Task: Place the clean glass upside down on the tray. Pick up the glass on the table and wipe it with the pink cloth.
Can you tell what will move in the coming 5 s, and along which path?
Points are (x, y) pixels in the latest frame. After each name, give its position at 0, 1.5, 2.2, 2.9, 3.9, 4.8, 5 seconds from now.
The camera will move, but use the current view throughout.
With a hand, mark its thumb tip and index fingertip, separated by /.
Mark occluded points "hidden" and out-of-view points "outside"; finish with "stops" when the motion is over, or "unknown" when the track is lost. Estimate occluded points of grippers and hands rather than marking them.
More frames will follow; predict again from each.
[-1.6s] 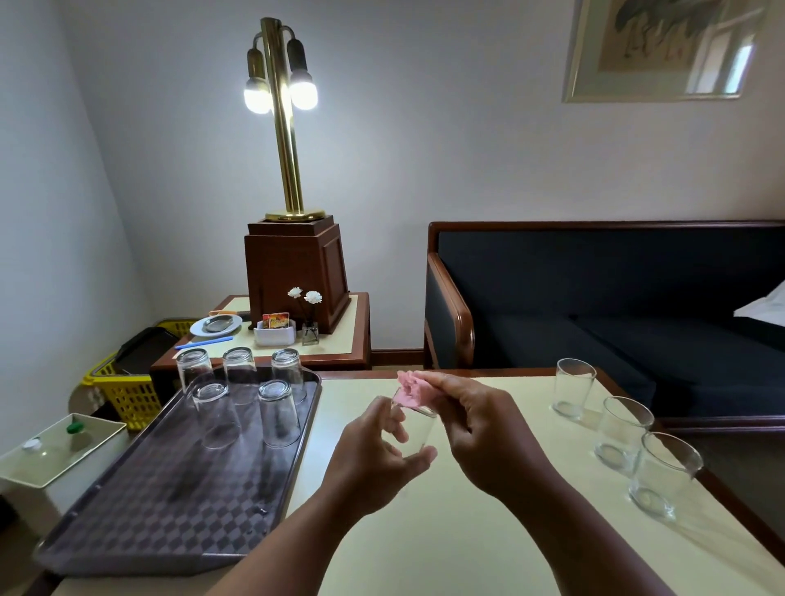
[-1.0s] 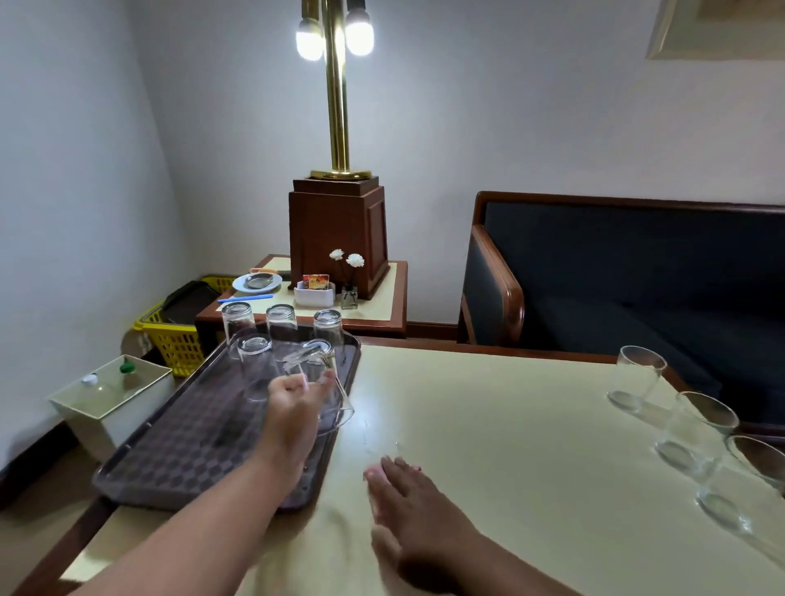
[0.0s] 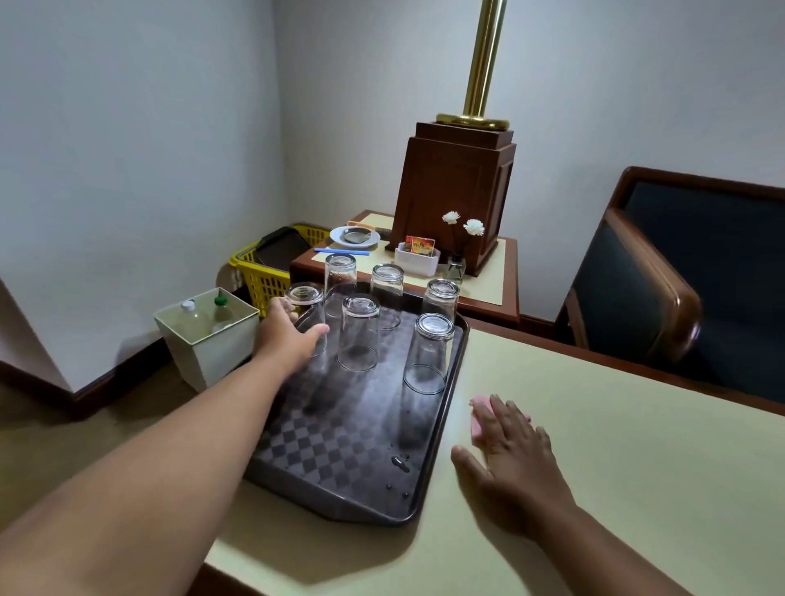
clear drinking glass: outside outside outside (741, 416) (631, 421) (624, 375) (610, 383)
pink cloth: (485, 418) outside outside outside (704, 509) (736, 358) (747, 324)
left hand: (328, 326)/(292, 311) outside outside (783, 472)/(696, 374) (664, 466)/(611, 382) (653, 444)/(616, 348) (622, 442)/(605, 353)
right hand: (465, 448)/(477, 393) outside outside outside (697, 523)/(683, 498) (747, 361)/(721, 306) (751, 342)/(740, 282)

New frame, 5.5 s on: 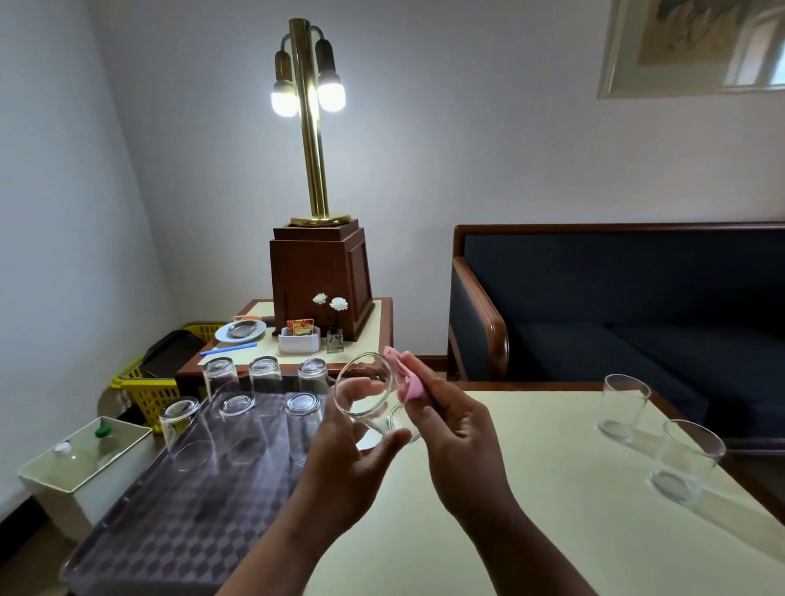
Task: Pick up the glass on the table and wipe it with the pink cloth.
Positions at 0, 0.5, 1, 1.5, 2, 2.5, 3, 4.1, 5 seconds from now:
clear drinking glass: (374, 398) (387, 390) (387, 403) (393, 404) (404, 398) (394, 399) (398, 401) (406, 396) (412, 397)
pink cloth: (407, 379) (432, 387) (418, 382) (425, 382) (444, 391) (431, 380) (439, 386) (449, 376) (455, 385)
left hand: (411, 432)/(379, 388) (418, 436)/(378, 374) (421, 440)/(396, 381) (430, 437)/(398, 386) (439, 442)/(389, 373) (435, 446)/(394, 374) (438, 442)/(396, 382) (440, 437)/(388, 358) (444, 436)/(395, 362)
right hand: (408, 388)/(400, 356) (433, 387)/(417, 360) (424, 402)/(411, 360) (428, 403)/(417, 358) (441, 396)/(428, 364) (439, 404)/(426, 359) (441, 401)/(431, 364) (450, 394)/(439, 357) (456, 399)/(448, 361)

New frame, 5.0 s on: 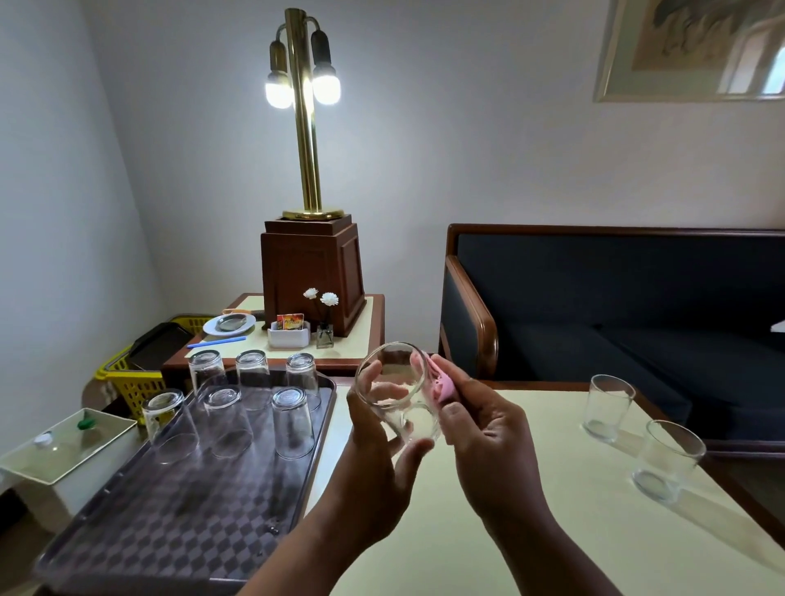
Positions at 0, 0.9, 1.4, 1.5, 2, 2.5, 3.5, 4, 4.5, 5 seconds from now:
pink cloth: (439, 381) (430, 373) (440, 377) (444, 383) (424, 375) (431, 371) (427, 377) (438, 376) (441, 386) (438, 369)
left hand: (428, 433)/(380, 357) (422, 432)/(373, 351) (433, 441)/(381, 355) (435, 454)/(387, 360) (417, 435)/(378, 364) (418, 434)/(373, 357) (416, 447)/(375, 364) (427, 437)/(379, 356) (425, 436)/(381, 359) (413, 430)/(375, 349)

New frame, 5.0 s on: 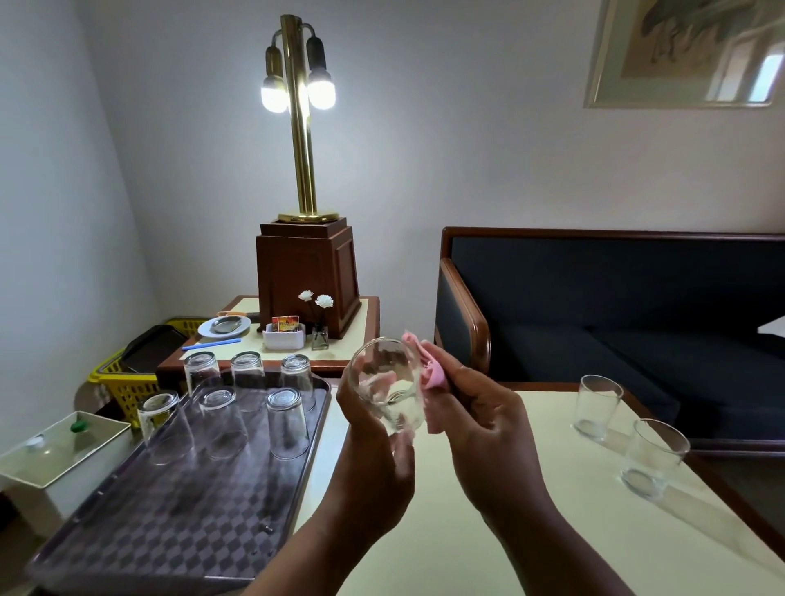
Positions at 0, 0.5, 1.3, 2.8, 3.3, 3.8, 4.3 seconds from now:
clear drinking glass: (386, 386) (381, 361) (384, 365) (418, 367) (408, 372) (398, 371) (411, 388)
pink cloth: (428, 367) (431, 343) (435, 346) (463, 362) (450, 365) (438, 356) (446, 364)
left hand: (405, 427)/(368, 348) (415, 411)/(351, 325) (431, 414)/(357, 329) (450, 416)/(397, 332) (453, 421)/(385, 336) (447, 425)/(390, 347) (453, 440)/(399, 356)
right hand: (427, 380)/(421, 342) (426, 346)/(418, 308) (430, 345)/(425, 308) (459, 370)/(451, 339) (448, 374)/(444, 337) (441, 372)/(435, 332) (446, 371)/(441, 339)

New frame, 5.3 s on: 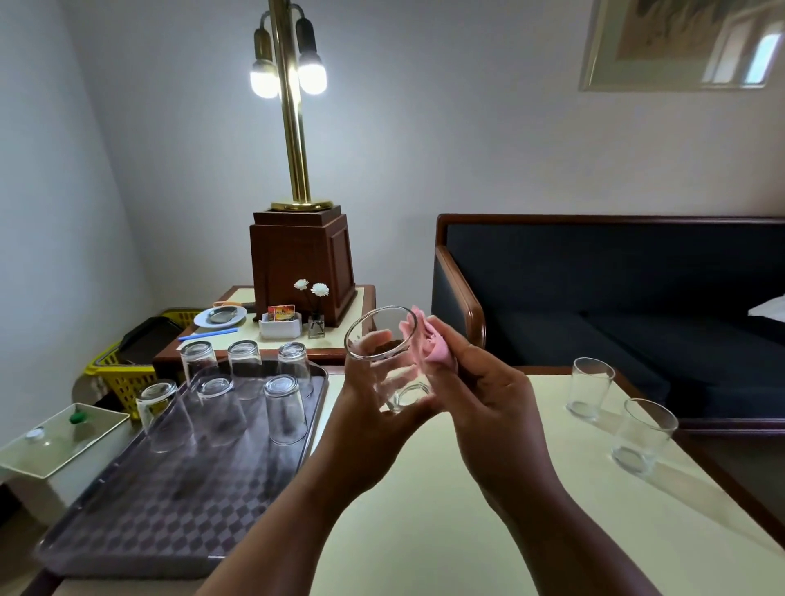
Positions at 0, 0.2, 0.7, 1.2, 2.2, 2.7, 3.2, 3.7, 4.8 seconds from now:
clear drinking glass: (389, 356) (405, 368) (399, 382) (396, 394) (416, 428) (408, 438) (409, 433) (417, 403) (429, 423)
pink cloth: (430, 342) (441, 342) (431, 346) (408, 370) (439, 395) (428, 404) (430, 399) (457, 383) (458, 394)
left hand: (440, 408)/(398, 339) (437, 415)/(404, 347) (402, 417)/(397, 363) (409, 425)/(396, 368) (414, 443)/(410, 387) (406, 461)/(407, 410) (416, 450)/(408, 411) (412, 414)/(404, 378) (433, 453)/(425, 401)
right hand: (432, 356)/(426, 321) (444, 348)/(436, 313) (431, 357)/(433, 308) (421, 379)/(408, 333) (429, 396)/(431, 390) (420, 407)/(415, 409) (422, 394)/(413, 393) (442, 380)/(436, 381) (450, 392)/(446, 391)

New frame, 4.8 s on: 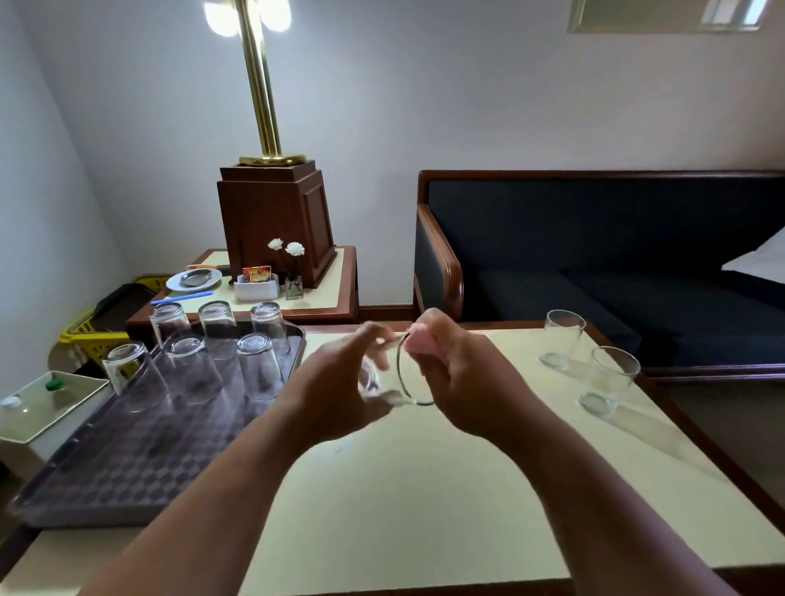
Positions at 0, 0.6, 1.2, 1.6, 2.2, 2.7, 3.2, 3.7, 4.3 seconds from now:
clear drinking glass: (395, 371) (383, 366) (384, 345) (396, 350) (391, 379) (392, 338) (401, 341) (399, 358) (395, 366)
pink cloth: (421, 340) (414, 349) (422, 329) (432, 335) (417, 343) (442, 317) (448, 323) (436, 337) (430, 337)
left hand: (400, 400)/(391, 350) (395, 393)/(374, 362) (388, 359)/(373, 313) (391, 362)/(378, 322) (403, 406)/(389, 365) (395, 355)/(375, 312) (397, 350)/(378, 311) (402, 370)/(386, 328) (405, 384)/(388, 343)
right hand: (412, 339)/(410, 338) (399, 353)/(397, 340) (408, 328)/(408, 332) (412, 337)/(405, 330) (405, 341)/(405, 346) (421, 319)/(415, 330) (429, 328)/(422, 326) (422, 335)/(415, 334) (417, 333)/(413, 339)

